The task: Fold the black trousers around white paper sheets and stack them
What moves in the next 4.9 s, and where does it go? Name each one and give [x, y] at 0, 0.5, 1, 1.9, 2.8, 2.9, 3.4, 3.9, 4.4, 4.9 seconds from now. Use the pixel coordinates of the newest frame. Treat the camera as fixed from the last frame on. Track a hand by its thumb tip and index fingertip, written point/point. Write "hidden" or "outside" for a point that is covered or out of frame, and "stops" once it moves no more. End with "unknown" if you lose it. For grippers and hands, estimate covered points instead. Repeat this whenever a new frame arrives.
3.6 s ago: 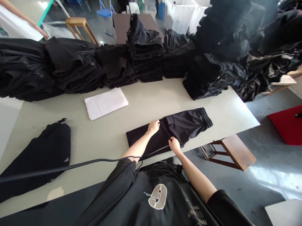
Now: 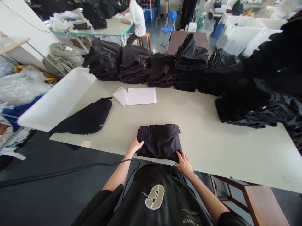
black trousers: [159, 141] [163, 139] [165, 141] [164, 140] [165, 140] [165, 139] [166, 140] [161, 144] [162, 141] [169, 133]
right hand: [178, 162]/[176, 152] [188, 156]/[186, 147] [187, 156]/[186, 155] [188, 149]/[185, 147] [195, 160]/[191, 156] [197, 158]/[192, 156] [179, 147]/[180, 139] [181, 144]/[181, 142] [180, 142]/[180, 143] [192, 151]/[190, 151]

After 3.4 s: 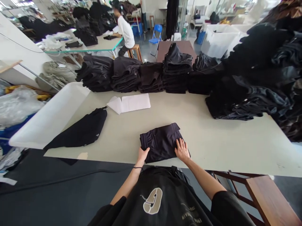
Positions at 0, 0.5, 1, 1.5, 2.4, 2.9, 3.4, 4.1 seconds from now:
black trousers: [163, 143] [158, 147] [159, 143] [166, 135] [200, 140] [256, 115] [256, 83] [258, 81]
left hand: [148, 148]/[145, 146] [142, 143]/[144, 144] [145, 135]/[144, 137] [175, 118]/[175, 119] unknown
right hand: [176, 148]/[177, 140] [178, 145]/[178, 143] [177, 142]/[176, 144] [189, 150]/[187, 150] [210, 148]/[208, 147] outside/[291, 112] [285, 88]/[287, 87] [283, 75]/[292, 76]

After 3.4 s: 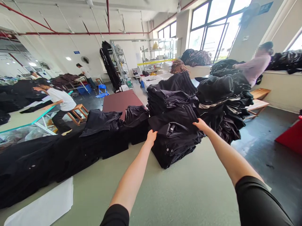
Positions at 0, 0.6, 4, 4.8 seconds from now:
black trousers: [174, 124] [174, 124] [156, 138] [156, 138]
left hand: [160, 128]/[158, 130] [171, 133]/[175, 134] outside outside
right hand: [192, 122]/[194, 120] [185, 114]/[191, 111] unknown

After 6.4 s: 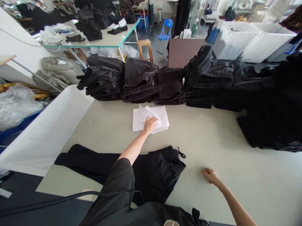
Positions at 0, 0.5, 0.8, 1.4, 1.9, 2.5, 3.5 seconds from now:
black trousers: [134, 171] [134, 171] [134, 171] [129, 172] [133, 177] [133, 204] [133, 204]
white paper sheet: [150, 117] [153, 116] [160, 117] [164, 120] stops
left hand: [154, 123]/[159, 121] [158, 129]/[158, 123] [162, 131]/[164, 125] [164, 158]/[162, 152] [174, 177]/[176, 171] [143, 214]/[152, 216] outside/[129, 214]
right hand: [201, 171]/[206, 175] [201, 171]/[205, 175] [202, 171]/[205, 175] [204, 171]/[204, 175] [182, 163]/[179, 163] outside outside

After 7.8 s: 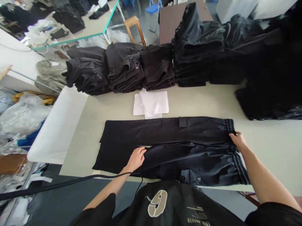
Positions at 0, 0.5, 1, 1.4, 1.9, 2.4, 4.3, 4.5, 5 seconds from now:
black trousers: [172, 149] [161, 148] [162, 150] [164, 152] [164, 152] [167, 150] [169, 137] [168, 139] [178, 153]
left hand: [140, 154]/[144, 148] [139, 162]/[137, 153] [148, 166]/[150, 156] [153, 181]/[157, 172] [150, 179]/[156, 173] [146, 175]/[151, 169] [142, 121]/[144, 120] [145, 124]/[145, 123] [150, 142]/[149, 141]

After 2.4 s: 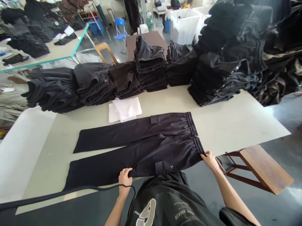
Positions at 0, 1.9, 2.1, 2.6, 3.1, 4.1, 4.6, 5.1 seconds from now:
black trousers: [144, 146] [143, 134] [144, 136] [154, 146] [161, 150] [158, 151] stops
left hand: [127, 176]/[132, 169] [117, 126]/[119, 125] [122, 128]/[122, 128] [127, 143]/[127, 143] [131, 158]/[127, 154] [88, 163]/[87, 162] [88, 162]/[89, 161] [88, 177]/[84, 176]
right hand: [201, 153]/[204, 154] [192, 121]/[196, 121] [189, 126]/[197, 123] [198, 126]/[204, 121] [163, 138]/[160, 132] [163, 140]/[161, 133] stops

